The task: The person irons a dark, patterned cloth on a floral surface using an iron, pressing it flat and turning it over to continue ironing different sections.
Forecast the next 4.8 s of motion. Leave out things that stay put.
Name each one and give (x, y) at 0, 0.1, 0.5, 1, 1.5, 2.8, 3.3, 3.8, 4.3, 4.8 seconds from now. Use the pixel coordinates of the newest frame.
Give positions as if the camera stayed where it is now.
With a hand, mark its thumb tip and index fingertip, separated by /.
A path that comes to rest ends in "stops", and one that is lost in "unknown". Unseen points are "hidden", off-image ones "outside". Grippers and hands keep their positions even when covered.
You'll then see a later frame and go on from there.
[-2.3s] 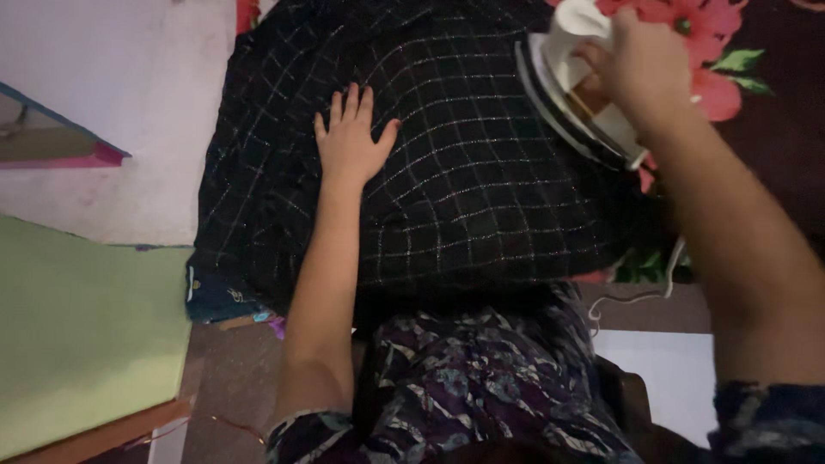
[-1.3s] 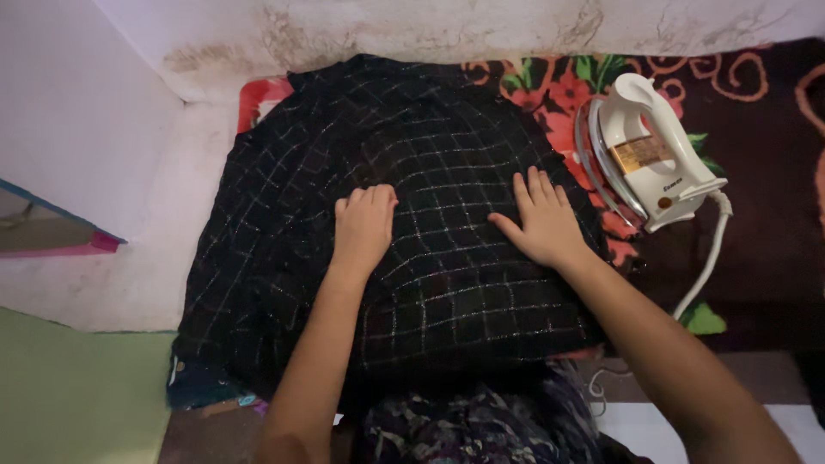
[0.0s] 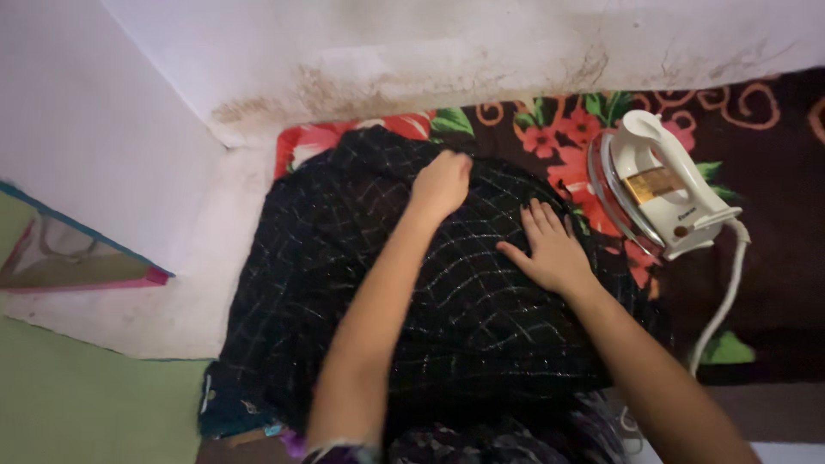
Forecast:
white electric iron: (655, 186) (655, 186) (655, 186) (648, 188) (626, 193) (533, 226) (539, 273) (488, 192) (504, 273) (448, 221)
left hand: (467, 173)/(468, 171) (467, 156)/(469, 148) (475, 146)/(469, 116) (444, 206)/(426, 181) (426, 197)/(421, 179) (410, 205)/(407, 186) (396, 202)/(396, 189) (393, 194)/(392, 187) (344, 185)/(368, 178) (323, 197)/(341, 184)
right hand: (502, 249)/(528, 206) (501, 248)/(528, 206) (498, 243)/(531, 199) (641, 145)/(683, 124) (625, 164)/(658, 163) (508, 195)/(547, 188) (508, 256)/(532, 233) (461, 168)/(496, 159) (475, 269)/(499, 240) (415, 204)/(445, 188)

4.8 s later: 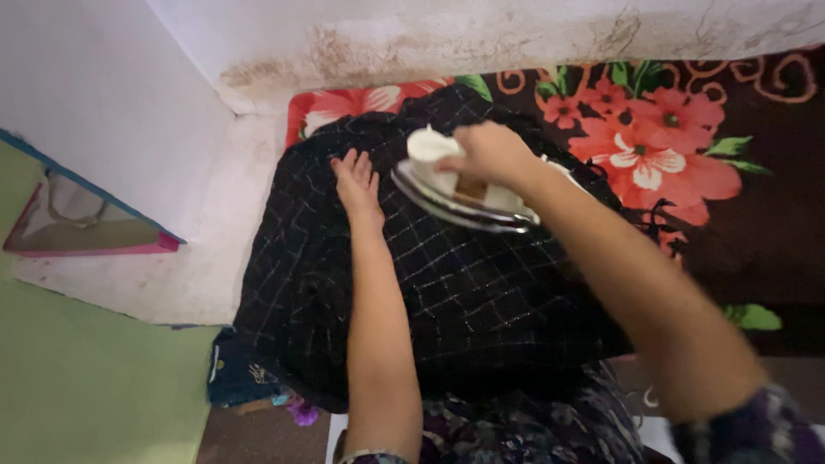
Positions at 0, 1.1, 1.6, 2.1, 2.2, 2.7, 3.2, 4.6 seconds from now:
white electric iron: (469, 184) (614, 203) (688, 161) (732, 151) stops
black checked cloth: (432, 251) (432, 251) (432, 251) (432, 251) (432, 251) (444, 247) (440, 264) (445, 263)
left hand: (335, 161)/(352, 149) (446, 185)/(415, 159) (444, 185)/(415, 159) (444, 186)/(415, 160) (443, 187)/(414, 161) (449, 193)/(424, 171) (459, 295)/(449, 294) (417, 141)/(406, 127)
right hand: (434, 167)/(465, 152) (594, 176)/(629, 162) (683, 124)/(731, 124) (662, 126)/(716, 92) (576, 161)/(612, 121) (511, 214)/(548, 159) (556, 273)/(586, 208) (556, 98)/(588, 64)

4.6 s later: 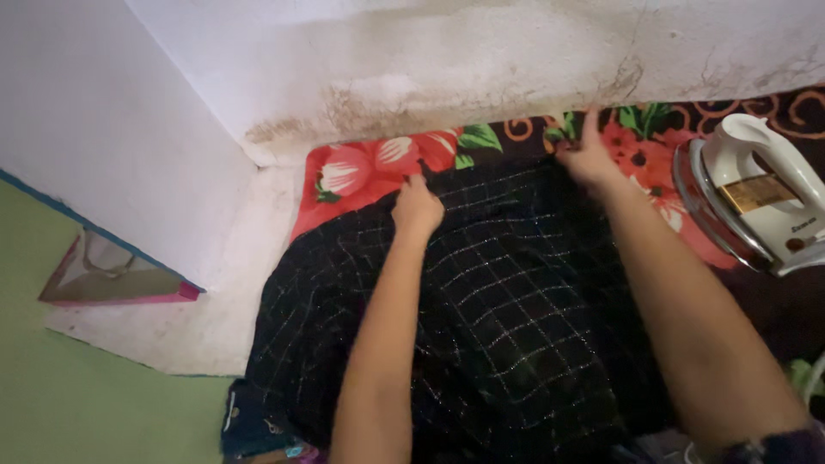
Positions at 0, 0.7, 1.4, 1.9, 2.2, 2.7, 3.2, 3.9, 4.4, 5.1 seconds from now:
white electric iron: (753, 193) (753, 193) (753, 193) (746, 199) (737, 204) (598, 239) (552, 193) (545, 221) (546, 249) (504, 206)
left hand: (428, 193)/(418, 180) (400, 176)/(389, 168) (458, 211)/(446, 202) (591, 353)/(583, 338) (522, 272)/(516, 268) (436, 215)/(431, 212) (446, 223)/(429, 210) (425, 217)/(423, 215) (414, 219)/(415, 212) (411, 224)/(406, 217)
right hand: (564, 148)/(594, 114) (561, 168)/(561, 163) (569, 181)/(593, 161) (748, 160)/(798, 181) (746, 168)/(788, 189) (583, 215)/(616, 212) (531, 166)/(565, 158) (523, 202)/(553, 185) (521, 238)/(536, 216) (477, 188)/(506, 175)

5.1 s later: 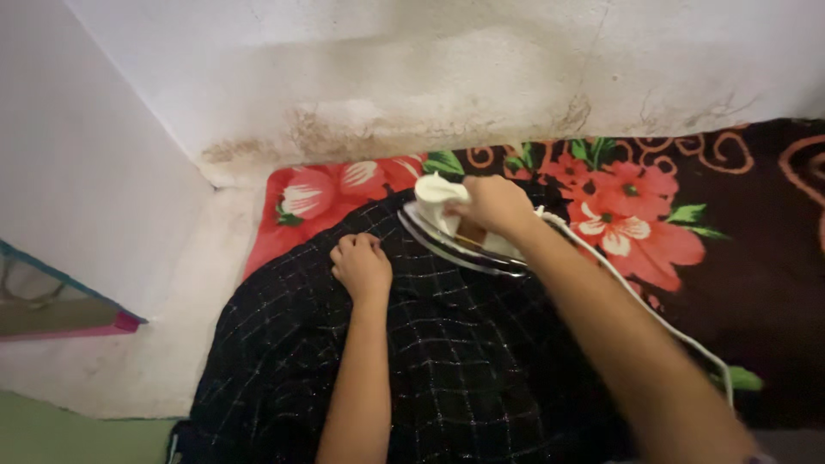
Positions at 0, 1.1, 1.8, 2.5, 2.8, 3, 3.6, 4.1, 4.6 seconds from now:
white electric iron: (469, 229) (576, 273) (537, 239) (478, 260) (543, 322) (607, 310) (681, 210) stops
black checked cloth: (419, 333) (419, 333) (419, 333) (419, 333) (419, 333) (419, 333) (419, 333) (425, 332) (442, 352)
left hand: (376, 247)/(372, 240) (401, 248)/(396, 233) (399, 247)/(393, 232) (379, 234)/(377, 229) (376, 237)/(381, 233) (380, 240)/(384, 234) (371, 231)/(359, 213) (368, 239)/(359, 212) (344, 251)/(340, 244)
right hand: (443, 212)/(471, 199) (551, 248)/(577, 226) (518, 219)/(547, 209) (458, 247)/(488, 229) (520, 311)/(543, 284) (587, 298)/(616, 268) (624, 179)/(663, 145) (484, 199)/(478, 168) (493, 213)/(490, 189)

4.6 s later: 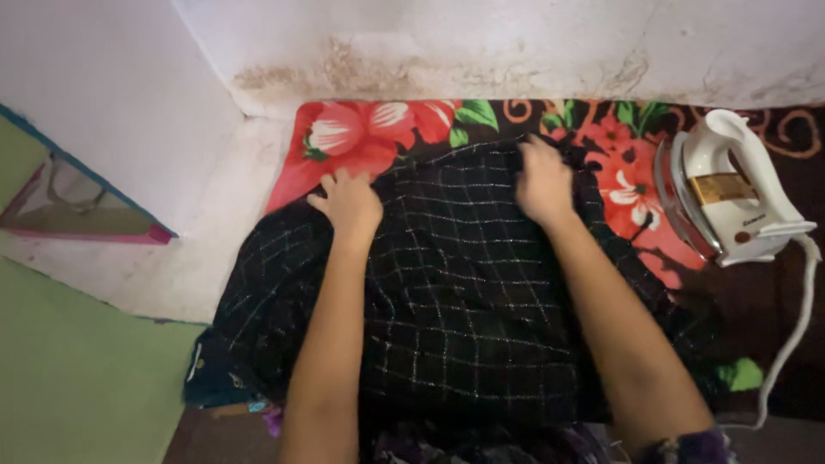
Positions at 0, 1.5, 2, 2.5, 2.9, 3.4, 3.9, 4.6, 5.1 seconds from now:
white electric iron: (722, 188) (722, 188) (722, 188) (722, 188) (722, 188) (732, 172) (600, 201) (559, 162) (593, 228)
black checked cloth: (451, 294) (555, 382) (491, 253) (487, 267) (477, 265) stops
left hand: (367, 193)/(364, 186) (268, 294)/(291, 276) (302, 105)/(293, 106) (344, 153)/(323, 129) (466, 187)/(452, 165) (489, 212)/(478, 181) (464, 196)/(450, 172) (453, 195)/(442, 170) (454, 194)/(442, 168)
right hand: (522, 174)/(523, 147) (798, 127)/(805, 125) (679, 84)/(685, 80) (547, 158)/(588, 136) (673, 141)/(685, 135) (745, 162)/(781, 168) (596, 171)/(635, 177) (551, 127)/(581, 128) (584, 191)/(621, 198)

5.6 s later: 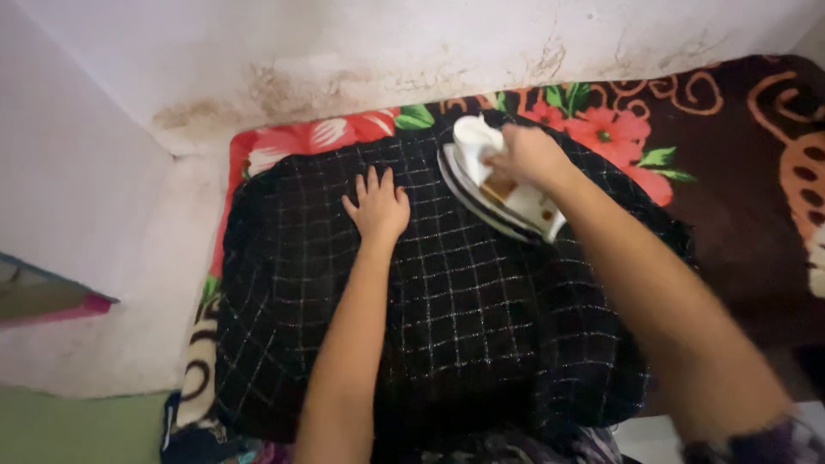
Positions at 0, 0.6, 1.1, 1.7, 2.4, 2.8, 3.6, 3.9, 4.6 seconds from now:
white electric iron: (499, 184) (483, 158) (472, 171) (462, 178) (461, 210) (422, 169) (431, 193) (425, 160) (541, 183)
left hand: (398, 188)/(387, 168) (389, 120)/(389, 115) (362, 168)/(350, 155) (353, 184)/(338, 164) (352, 192)/(340, 172) (346, 196)/(337, 174) (331, 197)/(329, 178) (366, 193)/(347, 171) (379, 198)/(360, 178)
right hand: (484, 159)/(508, 146) (476, 134)/(488, 100) (477, 142)/(486, 134) (467, 154)/(469, 144) (462, 194)/(462, 178) (428, 144)/(431, 133) (438, 174)/(440, 158) (433, 131)/(434, 119) (545, 168)/(563, 147)

